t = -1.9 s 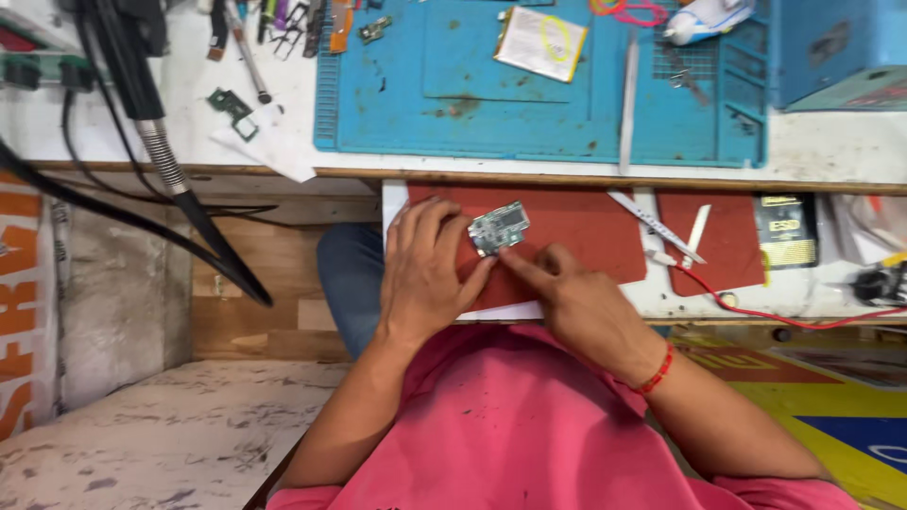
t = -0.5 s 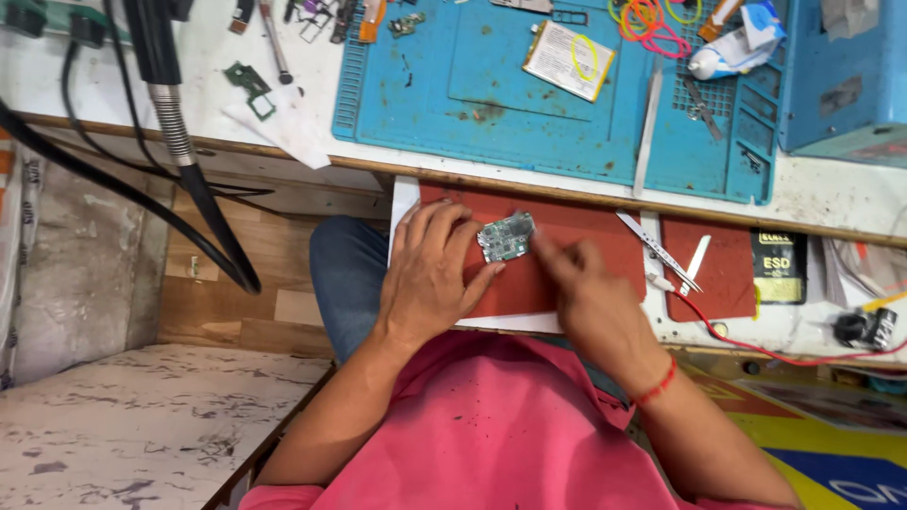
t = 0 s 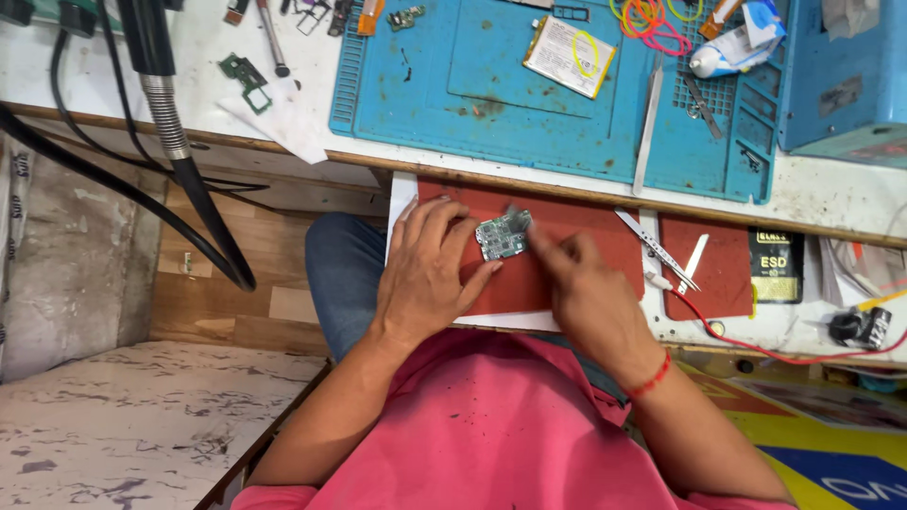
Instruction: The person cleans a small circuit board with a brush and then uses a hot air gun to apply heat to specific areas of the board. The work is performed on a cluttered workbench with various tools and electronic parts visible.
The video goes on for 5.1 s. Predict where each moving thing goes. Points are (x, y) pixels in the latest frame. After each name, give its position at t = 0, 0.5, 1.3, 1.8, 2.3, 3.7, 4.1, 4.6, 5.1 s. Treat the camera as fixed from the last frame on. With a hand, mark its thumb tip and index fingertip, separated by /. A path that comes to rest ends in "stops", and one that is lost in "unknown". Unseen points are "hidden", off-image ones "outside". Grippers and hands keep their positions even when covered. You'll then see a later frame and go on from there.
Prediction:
purple and green toothbrush: (547, 251) (554, 255) (534, 272) (527, 276) (532, 281) (546, 259) (553, 240) (557, 264) (553, 257)
right hand: (563, 279)/(534, 233) (571, 297)/(541, 236) (550, 290)/(511, 243) (548, 293)/(507, 246) (546, 301)/(511, 257) (565, 287)/(528, 243) (568, 267)/(535, 221) (568, 288)/(536, 238) (570, 286)/(538, 237)

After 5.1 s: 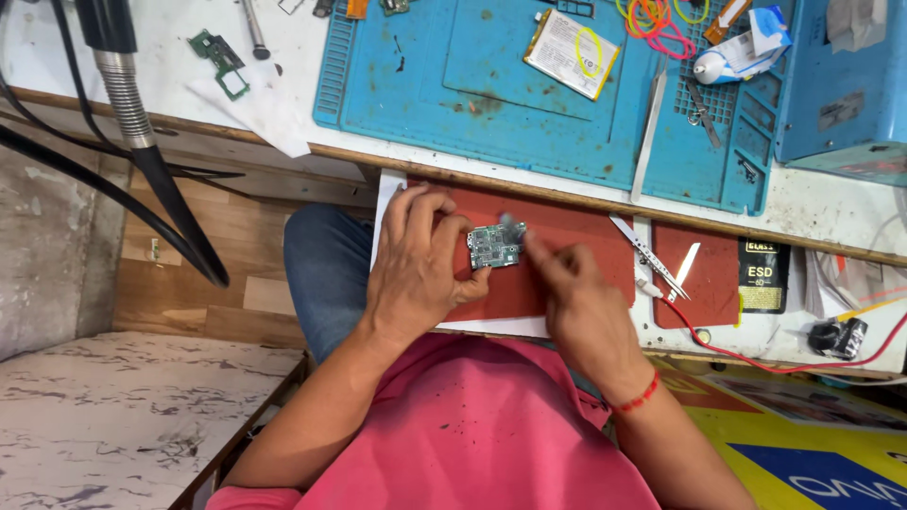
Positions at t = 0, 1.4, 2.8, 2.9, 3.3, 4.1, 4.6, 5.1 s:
purple and green toothbrush: (544, 261) (524, 305) (534, 290) (530, 290) (526, 293) (522, 296) (530, 286) (548, 272)
right hand: (560, 291)/(529, 239) (535, 308)/(505, 263) (548, 301)/(514, 251) (543, 303)/(508, 252) (549, 306)/(511, 257) (520, 307)/(505, 255) (549, 297)/(511, 252) (562, 286)/(528, 241)

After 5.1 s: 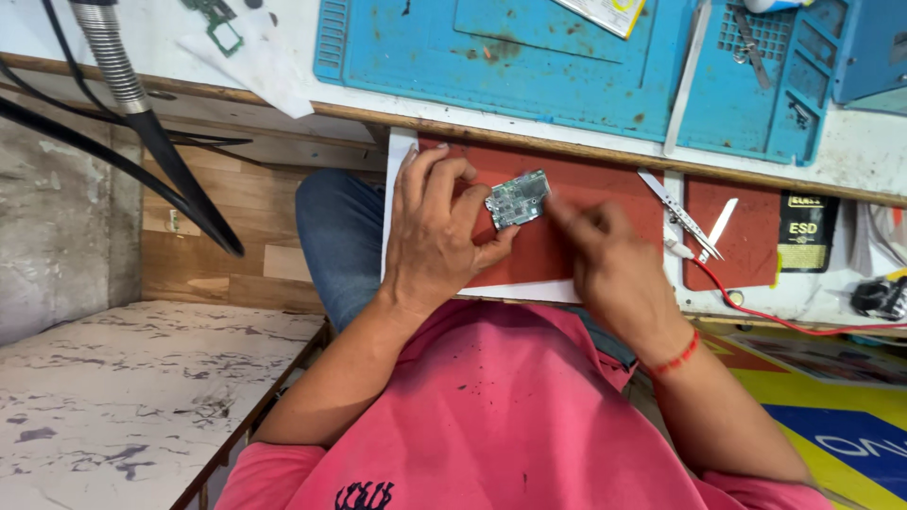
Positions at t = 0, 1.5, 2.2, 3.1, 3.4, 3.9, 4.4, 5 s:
small green circuit board: (517, 200) (528, 200) (528, 200) (524, 207) (520, 210) (539, 215) (538, 224) (522, 225)
purple and green toothbrush: (571, 224) (661, 236) stops
black hot air gun: (94, 7) (553, 254) (392, 245) (398, 240) (409, 256) (404, 246) (414, 262) (409, 246)
left hand: (506, 230)/(484, 191) (503, 387)/(471, 368) (422, 251)/(425, 222) (427, 242)/(432, 224) (420, 242)/(427, 224) (438, 249)/(439, 226) (445, 263)/(442, 239) (445, 263)/(444, 236)
right hand: (586, 249)/(550, 202) (589, 241)/(595, 223) (592, 257)/(630, 226) (550, 212)/(551, 167) (550, 217)/(549, 181) (567, 234)/(563, 194) (561, 237)/(558, 190) (558, 229)/(557, 189)

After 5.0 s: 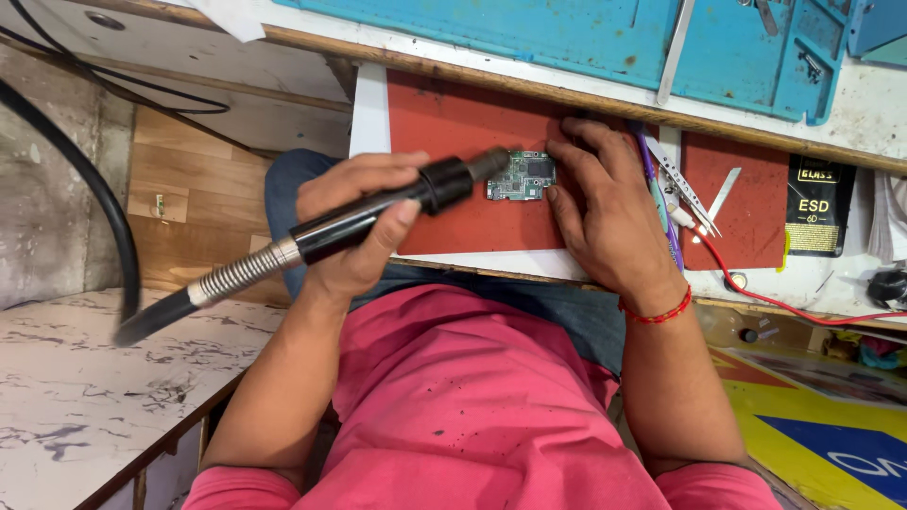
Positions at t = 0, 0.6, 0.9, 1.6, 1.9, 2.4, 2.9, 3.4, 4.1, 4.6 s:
black hot air gun: (385, 208) (391, 226) (374, 201) (377, 211) (375, 220) (363, 202) (370, 223) (358, 200) (375, 213) (374, 215)
left hand: (417, 217)/(418, 187) (416, 208)/(411, 178) (402, 203)/(404, 176) (405, 201)/(403, 176) (395, 199)/(395, 178) (389, 198)/(394, 178) (387, 207)/(394, 188) (388, 196)/(388, 176) (401, 202)/(397, 178) (397, 199)/(391, 175)
right hand: (553, 191)/(553, 143) (553, 189)/(557, 143) (555, 187)/(557, 137) (540, 178)/(511, 128) (538, 179)/(516, 129) (538, 176)/(516, 132) (542, 178)/(520, 139) (536, 174)/(515, 130) (540, 176)/(519, 137) (543, 173)/(525, 136)

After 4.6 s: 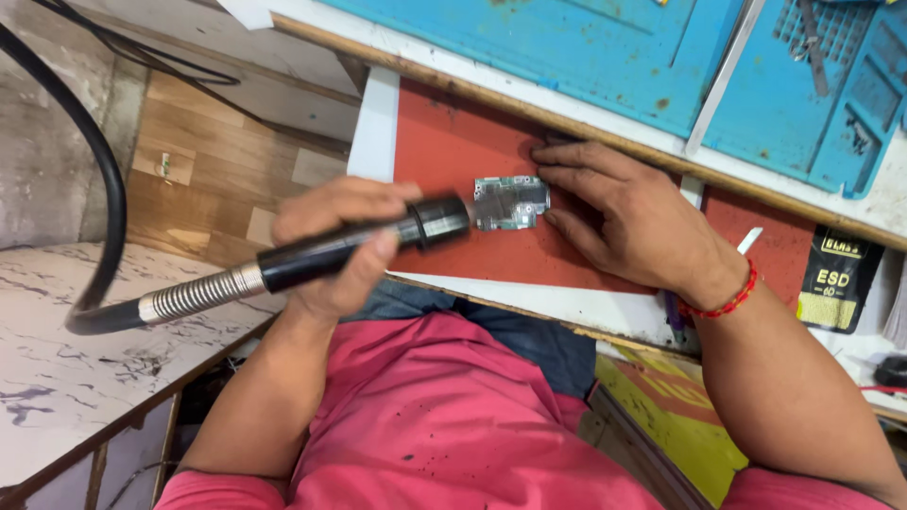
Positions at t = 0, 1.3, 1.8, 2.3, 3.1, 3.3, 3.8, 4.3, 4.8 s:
small green circuit board: (510, 203) (510, 203) (510, 203) (510, 203) (510, 203) (510, 203) (527, 218) (544, 200) (531, 205)
black hot air gun: (368, 242) (361, 239) (364, 241) (354, 233) (377, 260) (369, 262) (367, 263) (371, 255) (376, 271)
white drawer with red mat: (672, 255) (672, 255) (672, 255) (672, 255) (659, 282) stops
left hand: (394, 230)/(393, 202) (393, 232)/(392, 203) (398, 239)/(397, 213) (372, 227)/(377, 198) (398, 253)/(404, 232) (386, 255)/(400, 238) (388, 255)/(394, 236) (387, 246)/(390, 223) (395, 255)/(397, 230)
right hand: (552, 216)/(539, 176) (549, 216)/(539, 175) (548, 220)/(537, 174) (571, 241)/(570, 213) (571, 376)/(601, 367) (593, 358)/(604, 337) (553, 245)/(548, 192) (550, 243)/(567, 167) (571, 245)/(560, 183)

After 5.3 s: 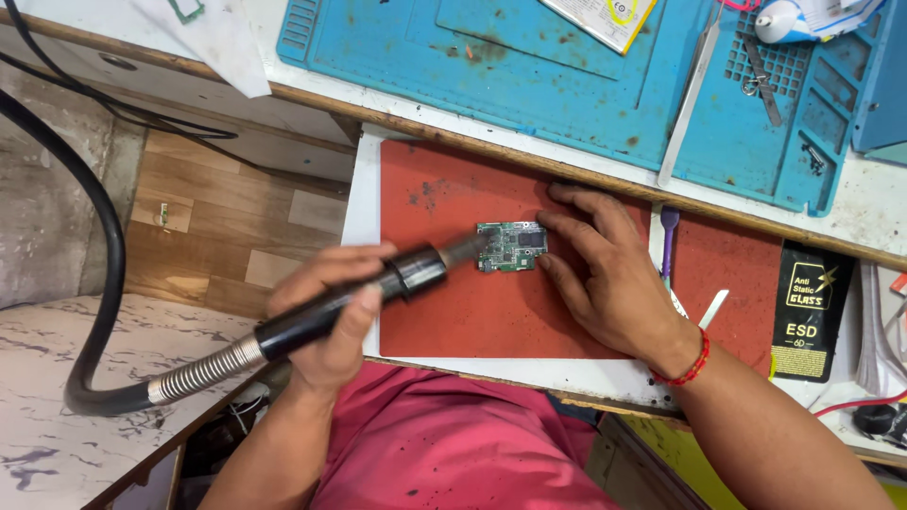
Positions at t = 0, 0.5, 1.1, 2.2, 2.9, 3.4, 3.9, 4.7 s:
black hot air gun: (354, 302) (341, 305) (370, 319) (360, 300) (343, 303) (360, 305) (356, 300) (367, 310)
left hand: (381, 297)/(380, 270) (370, 305)/(372, 281) (401, 316)/(394, 287) (393, 309)/(388, 276) (365, 285)/(359, 262) (391, 306)/(385, 279) stops

